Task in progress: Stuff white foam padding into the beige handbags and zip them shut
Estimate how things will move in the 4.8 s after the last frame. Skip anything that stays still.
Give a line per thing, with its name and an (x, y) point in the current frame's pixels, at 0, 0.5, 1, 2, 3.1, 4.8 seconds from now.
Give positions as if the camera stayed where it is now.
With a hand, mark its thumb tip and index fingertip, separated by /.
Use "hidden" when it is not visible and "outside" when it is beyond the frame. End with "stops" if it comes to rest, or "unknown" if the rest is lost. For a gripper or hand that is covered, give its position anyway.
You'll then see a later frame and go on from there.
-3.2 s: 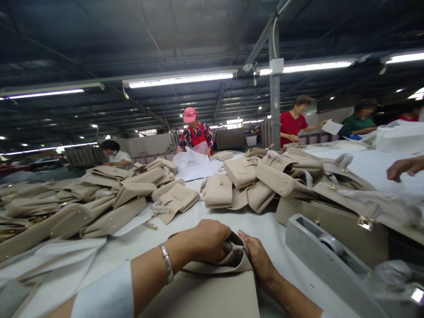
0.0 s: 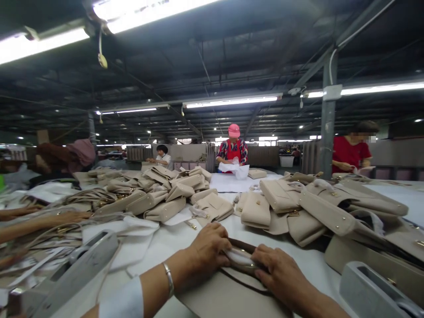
beige handbag: (232, 290) (213, 278) (200, 285) (218, 286) (235, 304) (295, 221)
left hand: (231, 269)/(233, 255) (210, 261)/(214, 244) (202, 256)/(209, 241) (209, 255)/(214, 254) (208, 260)/(213, 262) unknown
right hand: (259, 273)/(255, 272) (237, 254)/(238, 258) (212, 258)/(205, 255) (219, 241)/(221, 244) (282, 285)/(286, 284) (355, 229)/(350, 229)

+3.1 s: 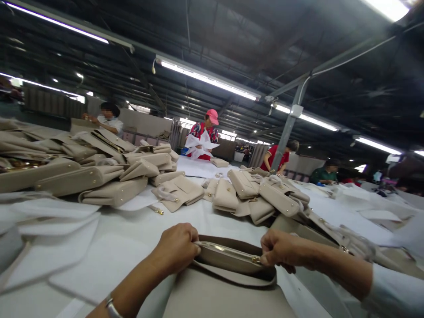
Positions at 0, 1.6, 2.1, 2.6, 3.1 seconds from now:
beige handbag: (227, 287) (275, 208) hidden hidden hidden
beige handbag: (180, 192) (180, 192) (180, 192) (183, 191) (197, 181)
right hand: (267, 261)/(271, 259) (318, 214)/(308, 214) unknown

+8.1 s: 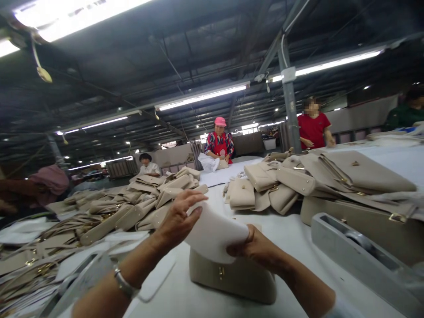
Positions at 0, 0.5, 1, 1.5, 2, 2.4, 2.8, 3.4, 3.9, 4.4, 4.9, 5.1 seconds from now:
beige handbag: (232, 272) (232, 272) (232, 272) (232, 272) (233, 266) (233, 265) (231, 270) (229, 265) (232, 266) (219, 268) (222, 269) (229, 271)
white foam sheet: (213, 232) (232, 221) (228, 220) (224, 224) (230, 216) (232, 212) (208, 230) (199, 245) (194, 251) (191, 254) (188, 258) (198, 260)
left hand: (198, 208)/(202, 202) (237, 241)/(221, 198) (232, 234)/(234, 222) (236, 248)/(236, 236) (213, 245)/(216, 240) (211, 267)/(209, 258) (207, 279)/(215, 266) (203, 281)/(207, 273) (208, 283)/(213, 268) (192, 253)/(193, 252) (203, 247)/(203, 254) (204, 247)/(205, 252)
right hand: (228, 254)/(224, 244) (229, 244)/(227, 237) (225, 236)/(228, 215) (231, 245)/(228, 222) (239, 216)/(241, 211) (242, 214)/(243, 210) (226, 232)/(231, 224) (233, 253)/(227, 242) (226, 257)/(221, 247) (223, 262)/(222, 253) (216, 263)/(219, 255) (228, 264)/(228, 258)

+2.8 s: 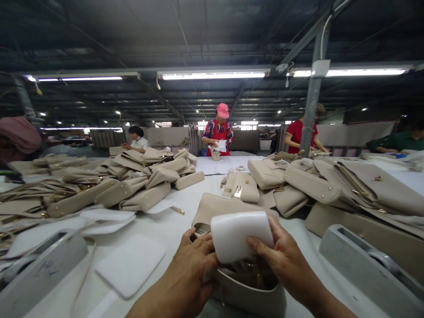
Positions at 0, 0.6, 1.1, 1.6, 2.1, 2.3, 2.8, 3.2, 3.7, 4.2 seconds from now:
beige handbag: (240, 276) (239, 271) (241, 271) (230, 276) (229, 274) (237, 277) (220, 270) (221, 270) (224, 277) (218, 282)
white foam sheet: (241, 236) (233, 252) (231, 259) (223, 256) (218, 258) (228, 262) (231, 257) (229, 252) (243, 269) (223, 254)
left hand: (214, 288)/(225, 273) (210, 291)/(217, 281) (214, 291)/(222, 273) (199, 254)/(200, 252) (209, 246)/(208, 253) (210, 245)/(209, 250) (209, 251)/(208, 255) (209, 250)/(208, 254) (217, 257)/(215, 262) (213, 251)/(213, 255)
right hand: (250, 235)/(249, 224) (255, 263)/(246, 247) (249, 268)/(237, 252) (242, 272)/(235, 257) (229, 269)/(229, 258) (244, 273)/(240, 263) (245, 273)/(241, 249) (248, 256)/(240, 258) (236, 268)/(257, 257) (234, 277)/(240, 277)

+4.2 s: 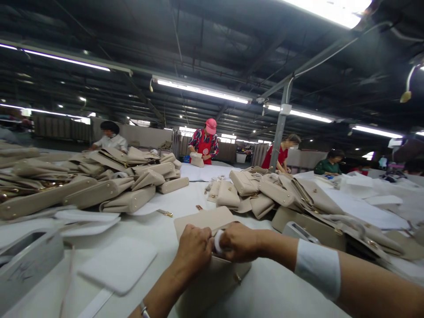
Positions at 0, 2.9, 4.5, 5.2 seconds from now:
beige handbag: (213, 265) (219, 263) (223, 258) (220, 259)
white foam sheet: (220, 241) hidden (216, 259) (217, 257)
left hand: (212, 239)/(210, 244) (211, 249)/(216, 244) (202, 261)/(200, 261) (201, 261)/(200, 261)

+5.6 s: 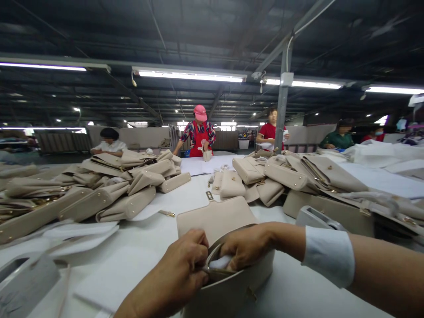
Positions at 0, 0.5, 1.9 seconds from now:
beige handbag: (225, 265) (235, 275) (256, 297)
white foam sheet: (221, 262) (230, 267) hidden
left hand: (198, 276)/(196, 274) (190, 267)/(194, 267) (260, 278)/(264, 280)
right hand: (230, 273)/(225, 277) (261, 237)/(244, 236) (286, 284)/(284, 279)

